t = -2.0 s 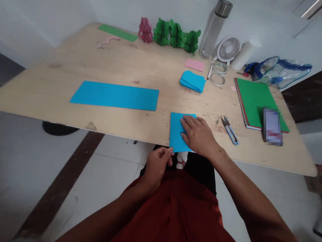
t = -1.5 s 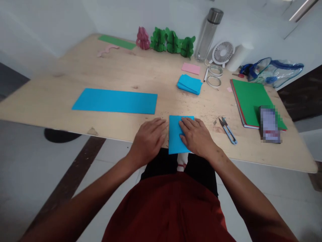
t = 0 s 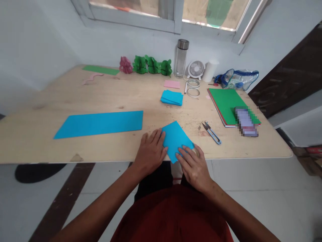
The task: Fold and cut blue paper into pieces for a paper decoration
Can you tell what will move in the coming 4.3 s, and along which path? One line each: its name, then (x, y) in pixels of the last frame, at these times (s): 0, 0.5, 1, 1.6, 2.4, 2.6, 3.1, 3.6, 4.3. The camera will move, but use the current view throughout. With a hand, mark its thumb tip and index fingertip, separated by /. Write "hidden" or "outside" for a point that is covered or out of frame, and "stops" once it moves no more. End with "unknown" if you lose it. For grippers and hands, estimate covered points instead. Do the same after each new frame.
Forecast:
left hand: (166, 147)/(166, 134) (167, 148)/(168, 135) (168, 148)/(169, 135) (167, 148)/(169, 135) (175, 167)/(182, 157) (174, 167)/(183, 158) (174, 171)/(182, 160) (191, 156)/(192, 138) (170, 156)/(175, 142)
right hand: (182, 164)/(174, 156) (181, 168)/(176, 157) (192, 165)/(194, 147) (189, 166)/(188, 149) (188, 165)/(184, 149) (196, 161)/(192, 144) (194, 163)/(187, 149) (193, 163)/(187, 149) (191, 165)/(187, 149)

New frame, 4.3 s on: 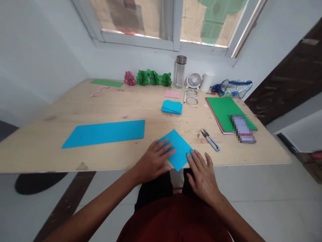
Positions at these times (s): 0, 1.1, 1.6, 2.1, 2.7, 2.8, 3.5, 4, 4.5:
small folded blue paper: (176, 149) (178, 148) (178, 147) (180, 146) (180, 148) (181, 150) (182, 149) (179, 153) (179, 152)
light blue thread snips: (210, 141) (211, 137) (204, 143) (206, 144) (204, 171) (205, 173) (205, 171) (202, 172) (202, 172)
left hand: (170, 164)/(175, 149) (183, 163)/(184, 159) (182, 163)/(187, 162) (186, 156)/(189, 152) (184, 156)/(193, 150) (185, 158)/(194, 150) (193, 158)/(196, 147) (192, 161)/(194, 146) (192, 161)/(194, 146)
right hand: (191, 172)/(186, 156) (218, 140)/(215, 140) (205, 146)/(208, 144) (206, 147)/(207, 146) (203, 175)/(201, 180) (203, 177)/(200, 182) (203, 174)/(201, 178) (199, 175)/(197, 179) (198, 173)/(195, 181)

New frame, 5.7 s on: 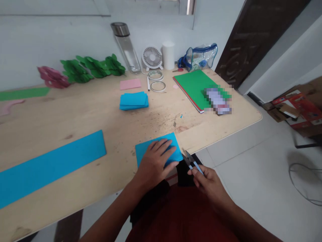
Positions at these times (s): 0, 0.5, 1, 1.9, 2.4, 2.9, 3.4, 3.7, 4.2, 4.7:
small folded blue paper: (158, 152) (159, 152) (158, 156) (159, 157) (160, 156) (160, 156) (158, 160) stops
light blue thread snips: (193, 165) (190, 162) (187, 164) (187, 161) (186, 161) (188, 159) (187, 160) (185, 160) (190, 155) (191, 163)
left hand: (175, 161)/(176, 150) (173, 160)/(176, 153) (174, 163)/(175, 145) (175, 167)/(176, 147) (179, 165)/(179, 146) (179, 170)/(179, 146) (177, 174)/(178, 149) (173, 173)/(177, 152) (176, 176)/(177, 151) (169, 169)/(175, 156)
right hand: (191, 168)/(188, 177) (187, 167)/(185, 174) (184, 168)/(182, 175) (184, 166)/(184, 175) (183, 165)/(182, 173) (185, 162)/(188, 176) (184, 164)/(186, 175) (183, 162)/(187, 177) (187, 158)/(185, 166) (189, 167)/(188, 176)

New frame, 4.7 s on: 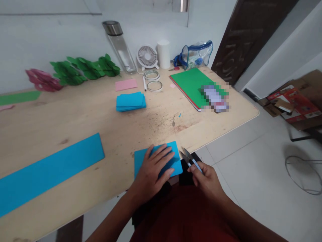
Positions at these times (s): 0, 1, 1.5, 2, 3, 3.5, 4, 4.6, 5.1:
light blue thread snips: (192, 161) (185, 156) (186, 157) (184, 154) (185, 154) (184, 152) (200, 147) (186, 127) (180, 130)
left hand: (170, 168)/(175, 155) (174, 170)/(174, 147) (174, 170)/(174, 148) (176, 162)/(175, 145) (177, 164)/(176, 142) (178, 165)/(176, 144) (166, 177)/(168, 161) (157, 178)/(163, 168) (151, 182)/(159, 173)
right hand: (190, 165)/(189, 174) (182, 158)/(186, 174) (184, 163)/(183, 168) (183, 160)/(187, 174) (185, 160)/(185, 169) (187, 155)/(185, 163) (201, 155)/(198, 162) (190, 134)/(188, 130) (184, 148)/(175, 139)

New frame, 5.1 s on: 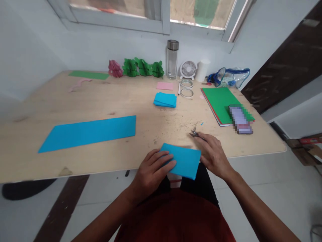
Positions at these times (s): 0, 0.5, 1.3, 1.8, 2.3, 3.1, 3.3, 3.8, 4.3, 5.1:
small folded blue paper: (179, 160) (180, 149) (177, 154) (176, 151) (174, 151) (175, 152) stops
left hand: (166, 169)/(176, 165) (165, 141)/(169, 139) (161, 160)/(163, 150) (161, 159)/(166, 152) (160, 160)/(165, 154) (167, 160)/(169, 150) (168, 161)/(169, 151) (168, 162)/(169, 151) (169, 163)/(170, 149) (168, 165)/(170, 151)
right hand: (200, 153)/(194, 142) (202, 162)/(193, 159) (193, 161)/(193, 166) (191, 157)/(188, 146) (189, 155)/(184, 149) (189, 153)/(183, 149) (189, 153)/(183, 149) (187, 153)/(183, 149) (188, 153)/(183, 149) (170, 177)/(166, 165)

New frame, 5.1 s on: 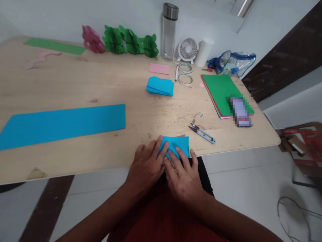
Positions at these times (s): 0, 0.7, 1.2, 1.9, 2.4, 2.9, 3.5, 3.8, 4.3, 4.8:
left hand: (165, 161)/(167, 146) (165, 161)/(168, 144) (167, 159)/(168, 145) (170, 160)/(170, 144) (170, 161)/(170, 144) (168, 171)/(174, 159) (157, 161)/(161, 157) (159, 160)/(163, 158) (162, 159)/(161, 153) (161, 158)/(162, 149)
right hand: (167, 173)/(163, 161) (194, 172)/(184, 162) (183, 164)/(177, 153) (190, 166)/(184, 154) (179, 170)/(175, 155) (181, 168)/(175, 156) stops

